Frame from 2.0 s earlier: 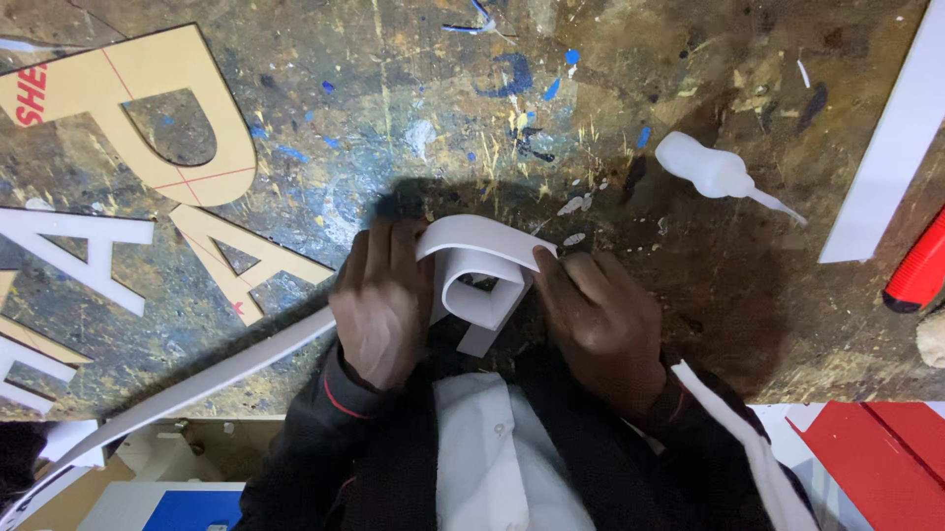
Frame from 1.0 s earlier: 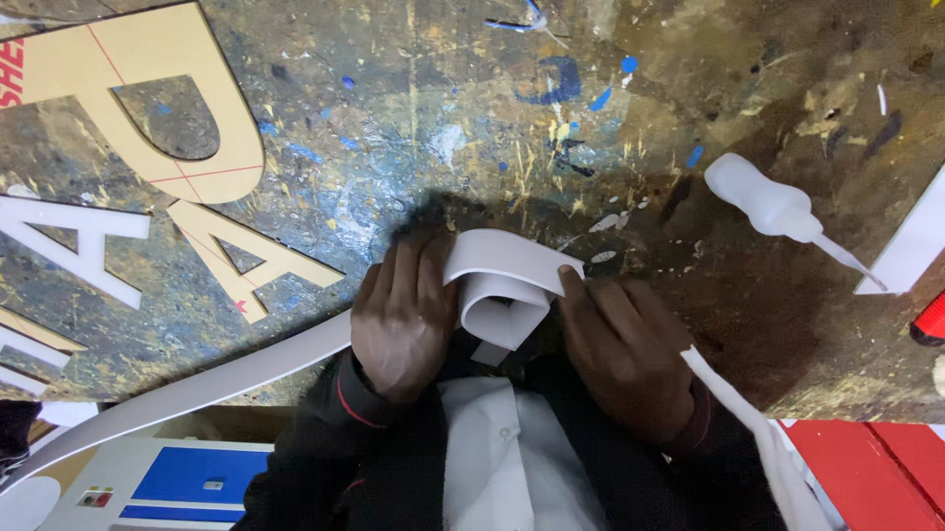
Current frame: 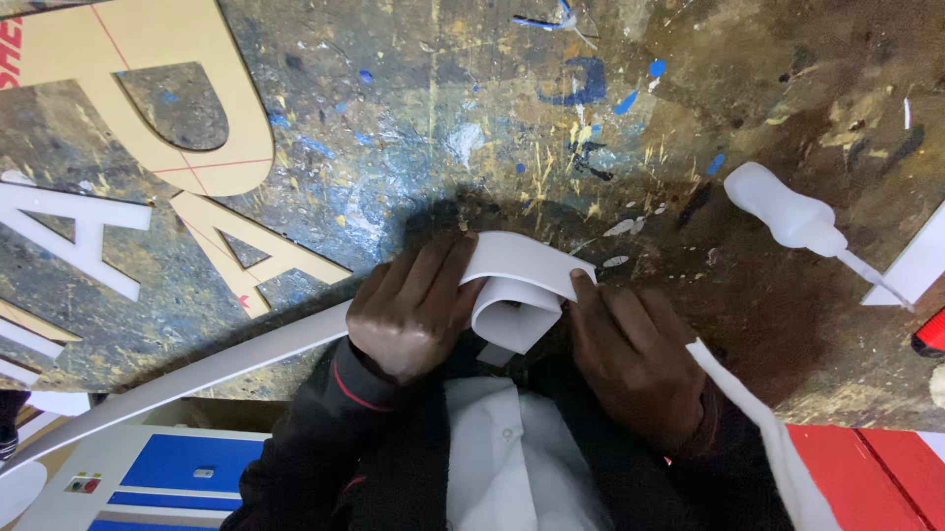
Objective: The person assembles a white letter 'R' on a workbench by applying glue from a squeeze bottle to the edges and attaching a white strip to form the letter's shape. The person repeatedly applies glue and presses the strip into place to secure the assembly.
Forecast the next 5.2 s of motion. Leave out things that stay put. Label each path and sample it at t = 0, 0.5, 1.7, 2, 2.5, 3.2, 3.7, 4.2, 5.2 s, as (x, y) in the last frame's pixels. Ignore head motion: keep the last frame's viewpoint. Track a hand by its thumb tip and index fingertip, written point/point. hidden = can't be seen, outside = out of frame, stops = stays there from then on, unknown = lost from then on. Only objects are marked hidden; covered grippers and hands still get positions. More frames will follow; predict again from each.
long white strip: (288, 342) (286, 335) (286, 340) (283, 345) (267, 364) (264, 352) (271, 336) (277, 336) (292, 319)
white glue squeeze bottle: (787, 211) (787, 211) (787, 211) (787, 211) (787, 211) (787, 211) (752, 277) (574, 337) (517, 328)
left hand: (489, 277)/(473, 237) (493, 265)/(467, 241) (478, 261)/(474, 230) (487, 262)/(471, 231) (472, 242)/(452, 236) (481, 243)/(446, 237) (469, 237)/(449, 227) (462, 247)/(453, 226) (470, 234)/(464, 208)
right hand: (569, 302)/(575, 276) (569, 308)/(575, 284) (590, 290)/(579, 282) (583, 286)/(570, 270) (576, 273)/(573, 273) (630, 307)/(613, 301) (727, 306)/(802, 252) (535, 337)/(560, 310) (478, 326)/(500, 299)

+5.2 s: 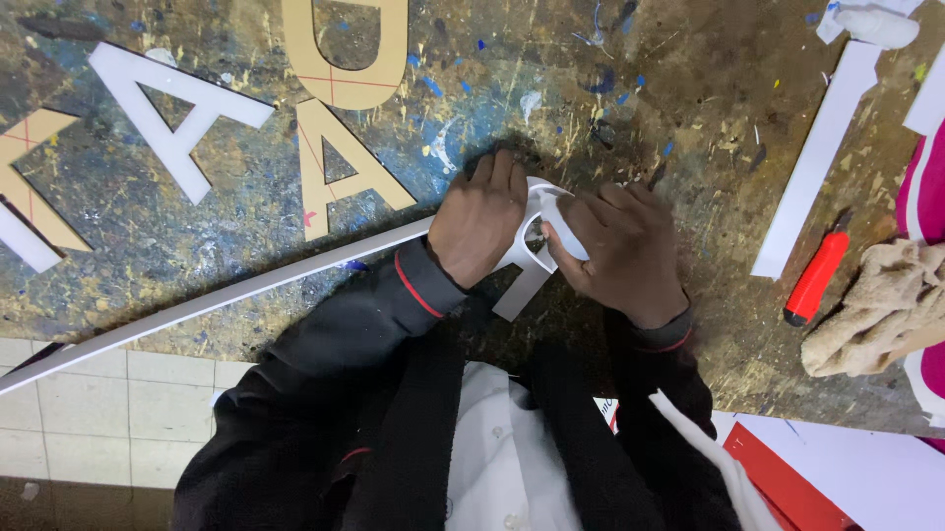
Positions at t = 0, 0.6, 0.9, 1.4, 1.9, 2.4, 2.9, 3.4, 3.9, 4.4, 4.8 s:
white letter R: (529, 268) (531, 265) (534, 262) (535, 264) (553, 260) (555, 250) (568, 238) (562, 243) stops
long white strip: (340, 257) (337, 257) (330, 257) (330, 264) (365, 238) (409, 204) (426, 190) (417, 193) (413, 191) (423, 172) (423, 172)
white glue squeeze bottle: (565, 230) (601, 241) (731, 181) (710, 174) stops
left hand: (510, 191)/(512, 167) (509, 197)/(509, 164) (502, 192)/(499, 168) (495, 197)/(494, 180) (526, 187)/(521, 176) (540, 197)/(536, 176) (547, 188)/(547, 174) (555, 187)/(550, 173) (551, 190)/(545, 183) (567, 180)/(556, 187) (563, 192)/(550, 190)
right hand: (540, 224)/(557, 203) (576, 235)/(597, 217) (715, 181)/(764, 190) (580, 260)/(632, 201) (521, 263)/(589, 205) (523, 276)/(580, 222) (595, 257)/(588, 215) (576, 226)/(578, 210) (570, 225)/(585, 199) (581, 217)/(592, 208) (572, 220)/(588, 213)

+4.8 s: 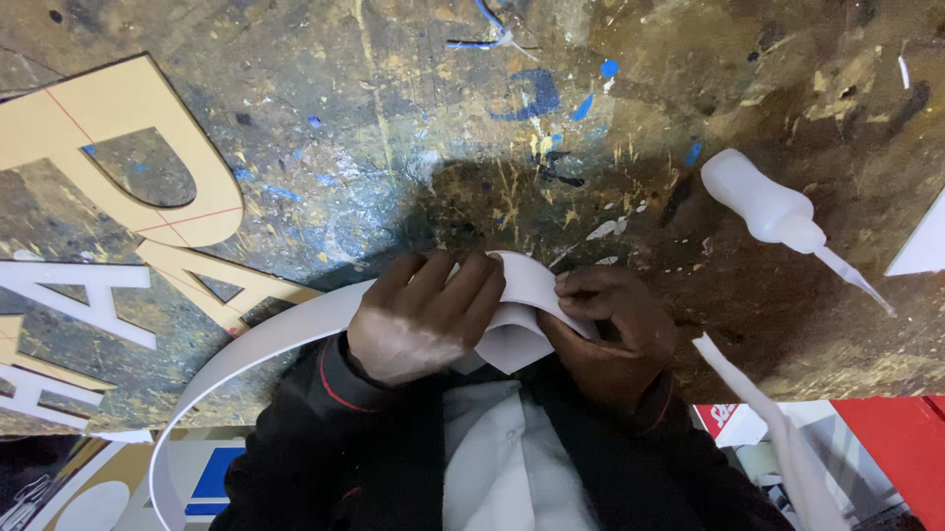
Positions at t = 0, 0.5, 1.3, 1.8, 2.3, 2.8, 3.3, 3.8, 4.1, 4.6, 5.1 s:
long white strip: (291, 327) (282, 336) (281, 342) (279, 365) (278, 363) (282, 368) (280, 359) (280, 365) (287, 360) (293, 371) (279, 396)
left hand: (504, 270)/(488, 268) (505, 278)/(487, 274) (497, 283)/(484, 284) (462, 278)/(471, 250) (468, 286)/(471, 257) (467, 269)/(470, 246) (464, 283)/(474, 259) (467, 280)/(473, 250) (472, 283)/(470, 251) (469, 267)/(463, 252) (470, 273)/(460, 257)
right hand: (542, 279)/(561, 271) (533, 288)/(558, 280) (525, 291)/(557, 292) (527, 292)/(549, 303) (526, 291)/(558, 291) (523, 291)/(561, 285) (508, 317)/(545, 282) (509, 315)/(543, 281) (509, 317)/(545, 283) (507, 312)/(541, 280) (514, 316)/(552, 282)

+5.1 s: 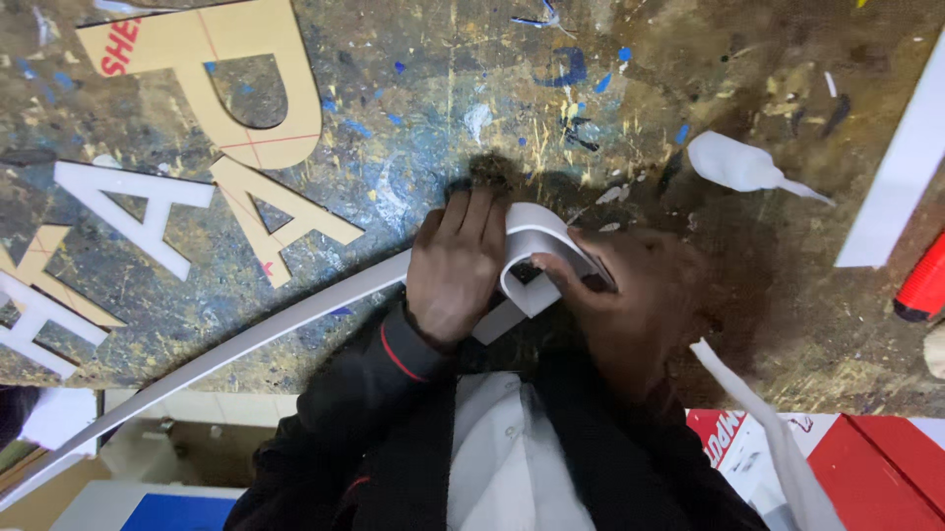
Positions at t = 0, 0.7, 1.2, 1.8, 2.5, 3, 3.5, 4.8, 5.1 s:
white letter R: (529, 294) (531, 288) (529, 285) (532, 287) (539, 261) (528, 282) (526, 284) (481, 291) (491, 288)
long white strip: (325, 301) (315, 301) (321, 296) (321, 299) (319, 284) (304, 294) (320, 275) (290, 348) (296, 428)
white glue squeeze bottle: (735, 164) (679, 254) (563, 293) (554, 278) (720, 188) stops
left hand: (506, 214)/(498, 202) (489, 212)/(492, 178) (490, 222)/(500, 177) (493, 235)/(499, 182) (491, 206)/(490, 160) (496, 181)/(494, 148) (535, 191)/(513, 157) (444, 216)/(438, 207) (459, 233)/(457, 218)
right hand: (543, 247)/(576, 221) (664, 270)/(695, 232) (539, 288)/(569, 264) (531, 273)/(558, 246) (703, 199)/(762, 178) (519, 336)/(514, 261) (505, 323)/(503, 244) (463, 321)/(522, 252) (457, 336)/(530, 248)

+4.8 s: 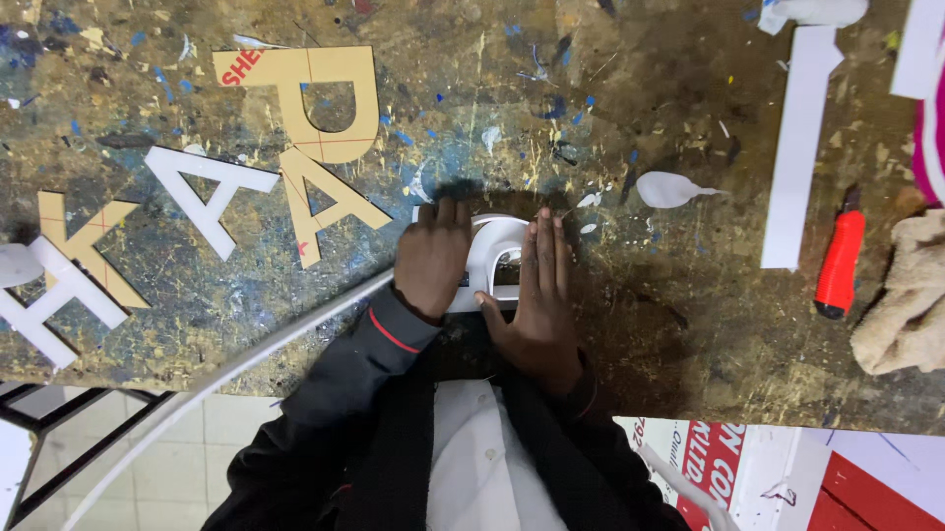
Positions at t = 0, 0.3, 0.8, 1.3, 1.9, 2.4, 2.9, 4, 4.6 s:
white letter R: (489, 274) (499, 265) (514, 264) (513, 271) (518, 264) (517, 267) (515, 270) (492, 293) (496, 294)
long white strip: (317, 317) (323, 377) (362, 286) (362, 283) (370, 261) (370, 258) (364, 257) (298, 325) (309, 312)
white glue squeeze bottle: (669, 189) (669, 189) (669, 189) (669, 189) (669, 189) (669, 189) (669, 189) (669, 189) (609, 271)
left hand: (456, 221)/(453, 212) (471, 229)/(470, 216) (487, 229)/(483, 223) (491, 222)/(489, 234) (496, 210)/(496, 220) (501, 219)/(497, 238) (498, 218)/(496, 236) (486, 221)/(492, 210) (492, 220)/(493, 206)
right hand: (476, 291)/(528, 223) (473, 297)/(534, 221) (510, 315)/(550, 240) (498, 313)/(548, 251) (501, 302)/(547, 246) (503, 302)/(548, 249) (500, 304)/(547, 249) (627, 231)/(711, 219) (608, 271)/(620, 261)

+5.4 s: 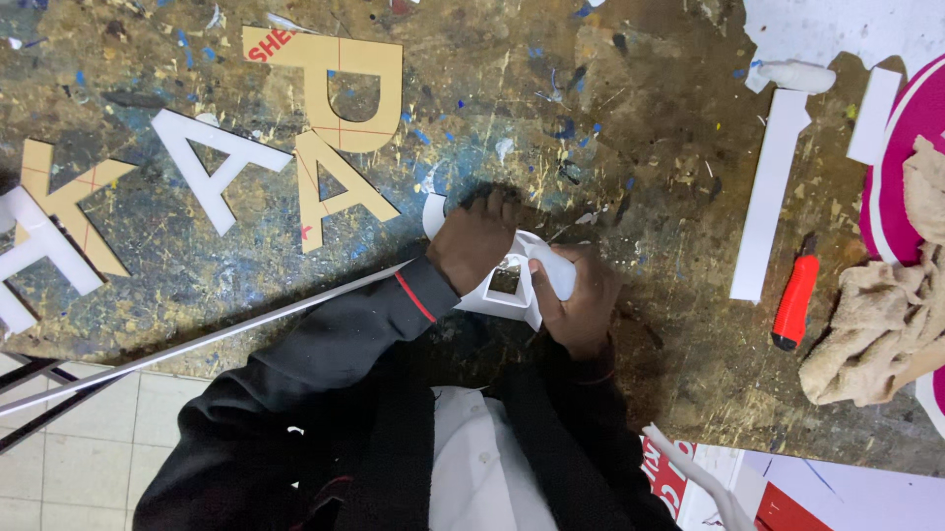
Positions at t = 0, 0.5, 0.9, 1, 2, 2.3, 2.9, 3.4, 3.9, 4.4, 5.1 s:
white letter R: (496, 295) (497, 295) (494, 299) (492, 299) (494, 295) (493, 280) (484, 270) (485, 269) (492, 272) (494, 269) (504, 269)
long white strip: (317, 298) (320, 299) (315, 301) (314, 300) (337, 291) (335, 291) (323, 350) (313, 349) (319, 343) (333, 324) (354, 279)
white glue squeeze bottle: (552, 268) (559, 269) (550, 266) (561, 276) (613, 199) stops
left hand: (498, 226)/(500, 211) (498, 228)/(503, 210) (488, 237)/(499, 212) (489, 232)/(495, 211) (495, 236)/(495, 213) (479, 231)/(485, 217) (459, 255)/(451, 246) (477, 264)/(461, 255) (478, 261)/(462, 252) (480, 257)/(470, 234) (481, 230)/(482, 232)
right hand: (535, 262)/(559, 254) (541, 260)/(567, 249) (534, 264)/(559, 249) (538, 270)/(563, 255) (473, 318)/(514, 229) (477, 308)/(516, 230) (469, 302)/(518, 234) (460, 292)/(521, 238) (476, 298)/(519, 233) (467, 295)/(514, 223) (466, 297)/(520, 234)

